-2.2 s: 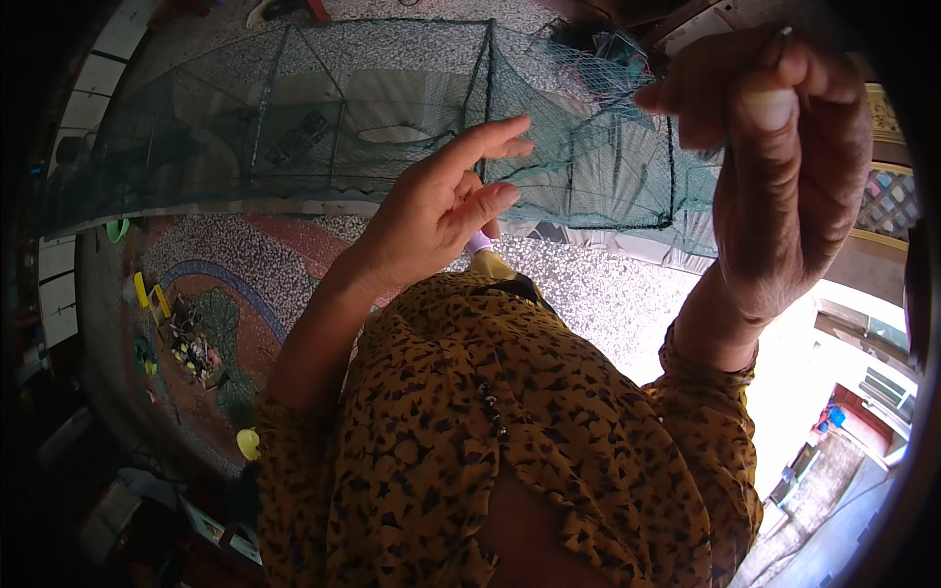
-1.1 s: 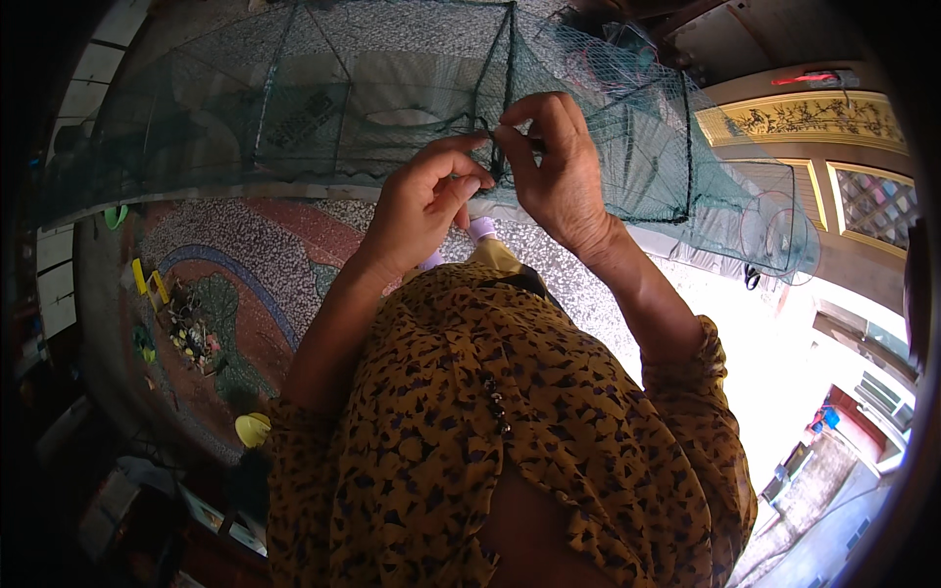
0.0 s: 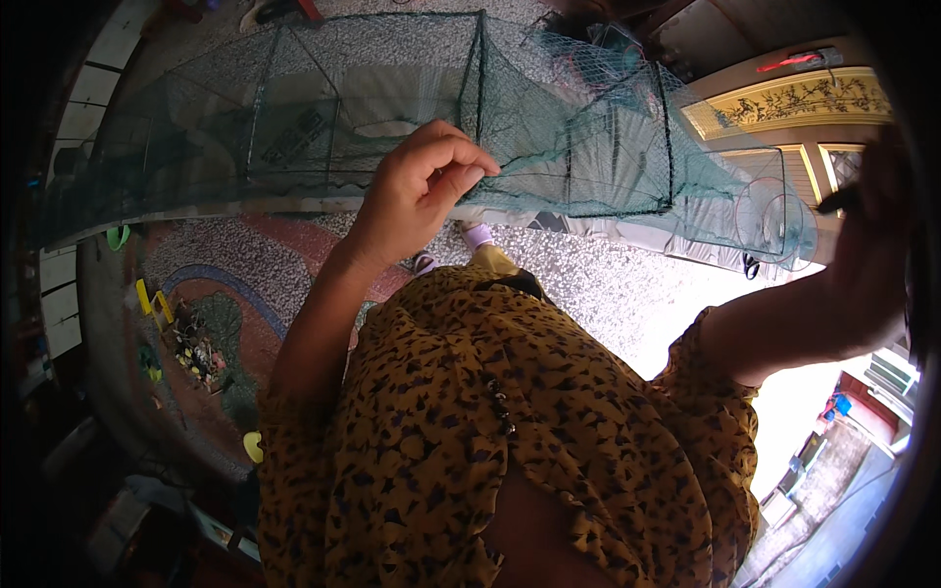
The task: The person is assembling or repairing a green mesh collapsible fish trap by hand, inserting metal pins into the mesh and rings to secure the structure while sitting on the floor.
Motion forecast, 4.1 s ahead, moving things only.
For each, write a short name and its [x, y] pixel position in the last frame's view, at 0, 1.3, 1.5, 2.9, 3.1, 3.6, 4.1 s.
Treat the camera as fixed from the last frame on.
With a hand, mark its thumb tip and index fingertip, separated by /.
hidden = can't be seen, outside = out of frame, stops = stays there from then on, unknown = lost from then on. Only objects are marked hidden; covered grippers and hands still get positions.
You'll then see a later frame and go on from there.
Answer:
netting needle wound with green twine: hidden [545, 160] [500, 150] [561, 149] [547, 160] [497, 157] hidden
left hand: [479, 172]/[490, 170] [454, 188]/[462, 187] [457, 184]/[466, 188] [454, 203]/[467, 204] [448, 191]/[460, 193] [461, 187]/[469, 186] [454, 196]/[460, 188]

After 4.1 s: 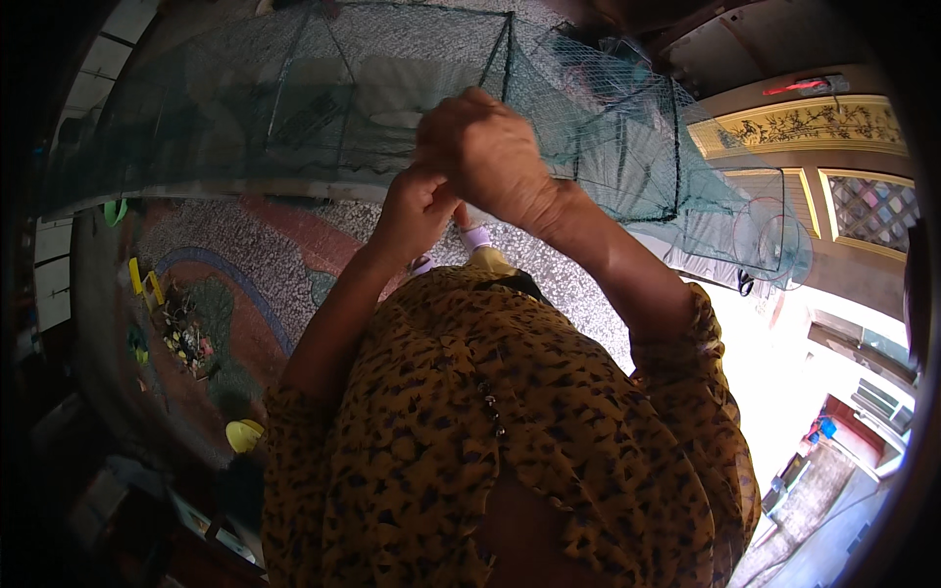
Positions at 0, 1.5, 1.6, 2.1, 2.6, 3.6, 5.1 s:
netting needle wound with green twine: hidden [556, 158] [554, 161] hidden hidden [626, 180] [468, 148]
left hand: [467, 184]/[472, 177] [462, 166]/[477, 163] [465, 167]/[476, 162] [471, 181]/[478, 170] [465, 184]/[469, 163] [476, 206]/[488, 206] [472, 169]/[477, 165]
right hand: [432, 155]/[432, 135] [535, 154]/[528, 153] [531, 157]/[528, 151] [484, 149]/[483, 139] [367, 151]/[382, 128] [643, 208]/[634, 175] [530, 173]/[521, 160]

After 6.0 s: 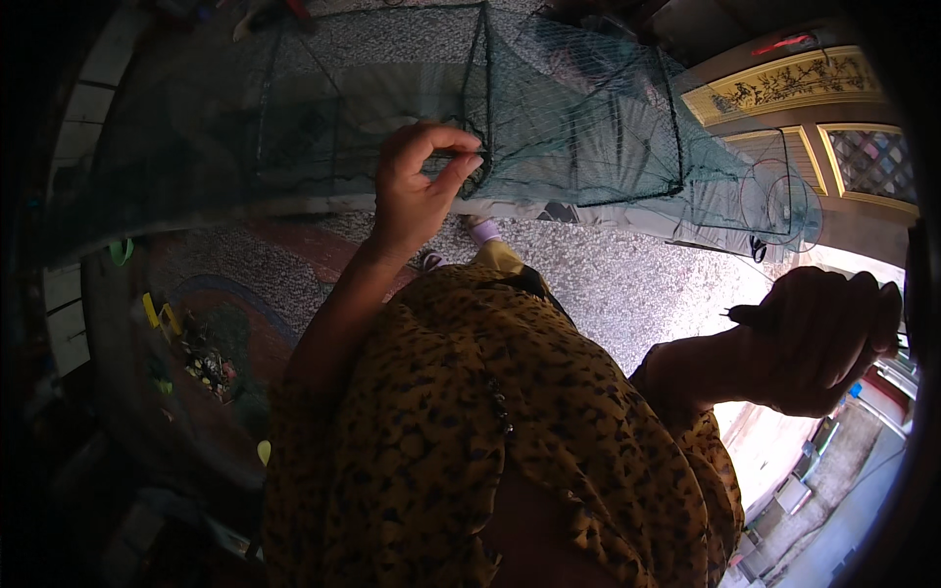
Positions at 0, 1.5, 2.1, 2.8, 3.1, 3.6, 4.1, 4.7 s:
netting needle wound with green twine: [762, 316] [506, 130] [511, 127] [543, 83] [586, 28] [487, 107] [469, 103] [458, 135]
left hand: [480, 160]/[474, 148] [485, 198]/[492, 188] [495, 208]/[493, 200] [479, 203]/[470, 177] [519, 171]/[490, 126] [414, 186]/[435, 184] [441, 193]/[458, 191] [448, 186]/[453, 184]
right hand: [867, 311]/[841, 302] [504, 138]/[491, 126] [466, 190]/[449, 173] [365, 287]/[367, 268] outside [486, 106]/[486, 102] [470, 127]/[465, 125] [483, 190]/[466, 194]

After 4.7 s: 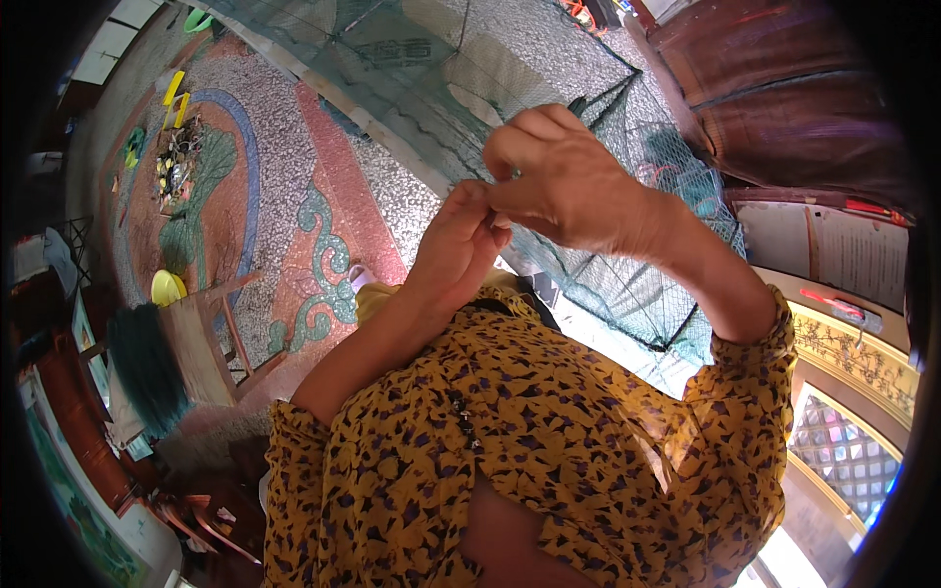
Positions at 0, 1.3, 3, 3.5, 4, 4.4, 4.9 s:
netting needle wound with green twine: [529, 159] [560, 146] hidden [547, 133] [529, 135] [492, 175] [711, 26]
left hand: [481, 194]/[486, 196] [425, 157]/[441, 171] [480, 188]/[485, 181] [406, 149]/[414, 164] [424, 167]/[432, 185] [423, 183]/[426, 190] [464, 181]/[468, 175]
right hand: [507, 223]/[491, 214] [569, 150]/[564, 139] [715, 120]/[707, 110] [545, 133]/[545, 124] [513, 154]/[506, 143] [463, 187]/[465, 178] [652, 85]/[623, 79]

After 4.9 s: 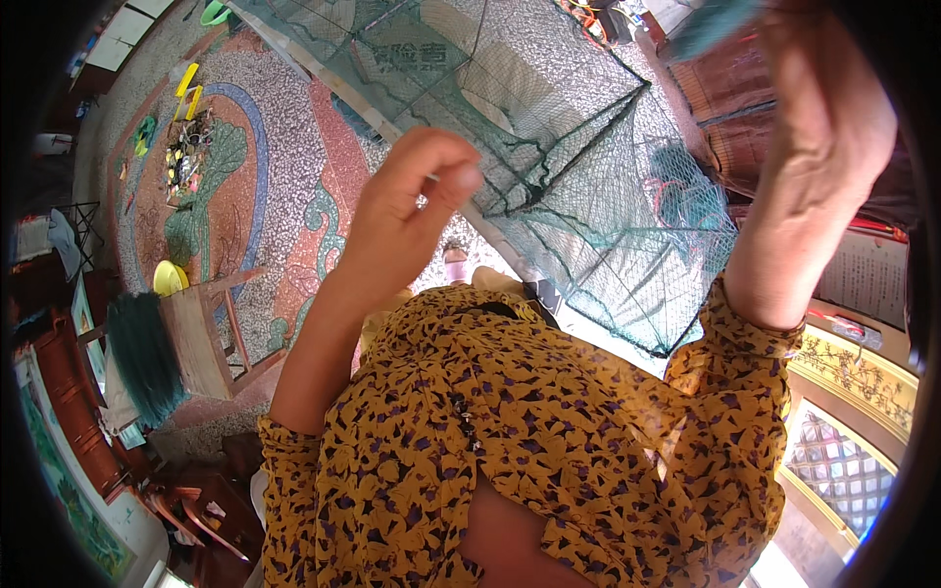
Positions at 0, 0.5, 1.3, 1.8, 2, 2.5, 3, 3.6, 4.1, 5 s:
netting needle wound with green twine: [718, 24] [562, 115] [483, 151] [463, 78] outside [526, 111] [502, 118] [391, 184] [714, 5] [467, 123]
left hand: [475, 177]/[480, 172] [409, 125]/[423, 136] [425, 159]/[433, 168] [492, 191]/[486, 147] [483, 154]/[480, 153] [387, 125]/[400, 135] [411, 146]/[420, 157] [472, 163]/[460, 132] [411, 113]/[427, 121] [407, 148]/[416, 152]
right hand: [664, 77]/[637, 71] [548, 115]/[542, 106] [469, 170]/[467, 156] [386, 68]/[389, 74] [610, 26]/[581, 31] [521, 111]/[512, 104] [489, 135]/[481, 117] [355, 219]/[344, 201] unknown

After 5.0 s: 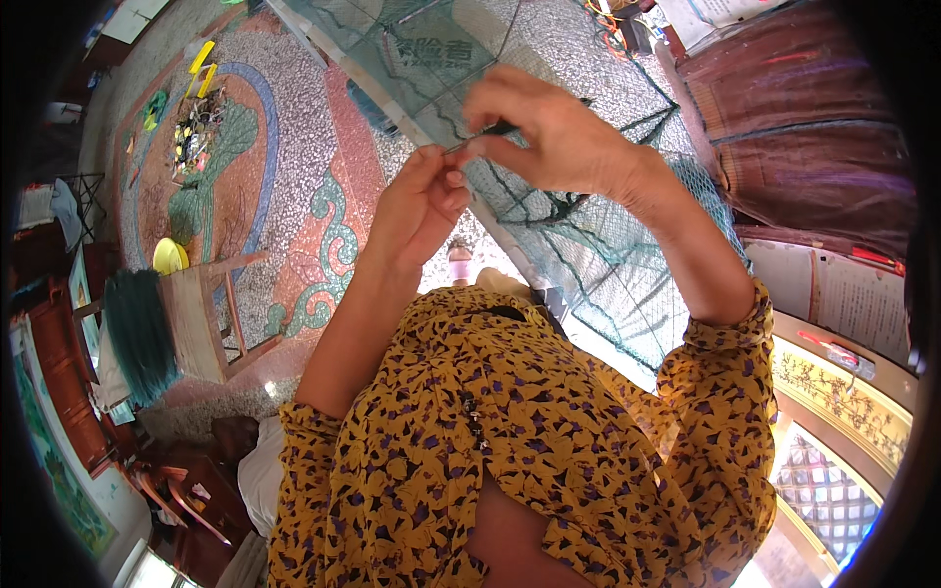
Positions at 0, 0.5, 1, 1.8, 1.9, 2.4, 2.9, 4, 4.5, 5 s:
netting needle wound with green twine: [497, 129] [452, 136] [724, 44] [509, 108] [499, 109] [564, 75] [718, 26] [462, 120] [480, 83] outside
left hand: [431, 148]/[440, 152] [483, 152]/[473, 132] [437, 101]/[457, 113] [421, 136]/[435, 140] [421, 139]/[434, 141] [447, 143]/[426, 111] [450, 102]/[459, 109] [418, 133]/[422, 133] [446, 134]/[443, 114] [455, 109]/[454, 85]
right hand: [487, 144]/[477, 126] [374, 186]/[372, 156] unknown

